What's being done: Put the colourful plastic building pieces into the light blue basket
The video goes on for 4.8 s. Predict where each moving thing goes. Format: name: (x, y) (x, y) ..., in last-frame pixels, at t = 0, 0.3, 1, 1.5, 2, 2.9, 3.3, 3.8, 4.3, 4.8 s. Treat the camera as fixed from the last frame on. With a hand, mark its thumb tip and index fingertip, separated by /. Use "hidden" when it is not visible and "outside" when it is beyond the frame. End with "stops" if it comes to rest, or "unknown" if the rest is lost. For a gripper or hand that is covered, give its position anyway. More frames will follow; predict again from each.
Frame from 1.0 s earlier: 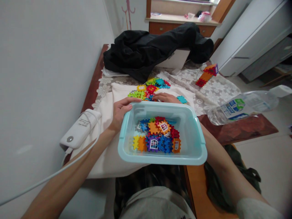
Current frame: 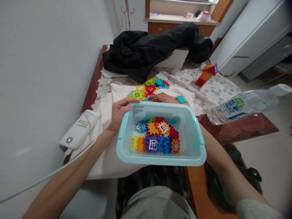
orange window building piece: hidden (159, 97) (173, 145) stops
right hand: (154, 106)/(153, 104) (156, 100)/(157, 99) (185, 83)/(161, 96) (155, 106)/(153, 103) (156, 106)/(151, 98) (154, 108)/(148, 101) (156, 109)/(150, 102) (157, 107)/(155, 103) (158, 98)/(160, 96) (162, 92)/(164, 92)

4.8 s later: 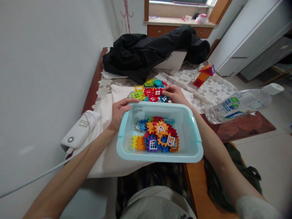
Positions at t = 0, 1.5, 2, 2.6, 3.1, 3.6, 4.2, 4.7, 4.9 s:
red and light blue window pieces: (157, 94) (158, 138) stops
blue and teal building pieces: hidden hidden (162, 94) (170, 91) (170, 92) (169, 92) (161, 129) stops
right hand: (161, 93)/(163, 92) (154, 110)/(152, 107) (162, 90)/(165, 88) (171, 89)/(168, 84) (170, 88)/(167, 85) (170, 87)/(166, 83) (155, 107)/(155, 104) (155, 110)/(154, 106) (160, 107)/(157, 104)

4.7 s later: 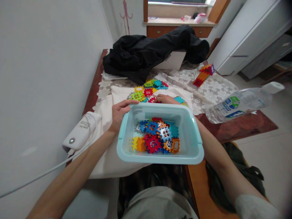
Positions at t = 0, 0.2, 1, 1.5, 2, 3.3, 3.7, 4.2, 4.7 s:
purple and red window pieces: hidden hidden (162, 96) (163, 114) (150, 124) stops
solid orange square building piece: hidden hidden hidden hidden hidden (166, 99) (170, 101) (171, 99) (171, 90)
right hand: (155, 110)/(154, 106) (160, 108)/(156, 105) (162, 94)/(164, 90) (172, 99)/(168, 100) (163, 110)/(159, 107) (163, 106)/(161, 101) (168, 107)/(166, 102) (167, 104)/(169, 100) (176, 87)/(166, 83)

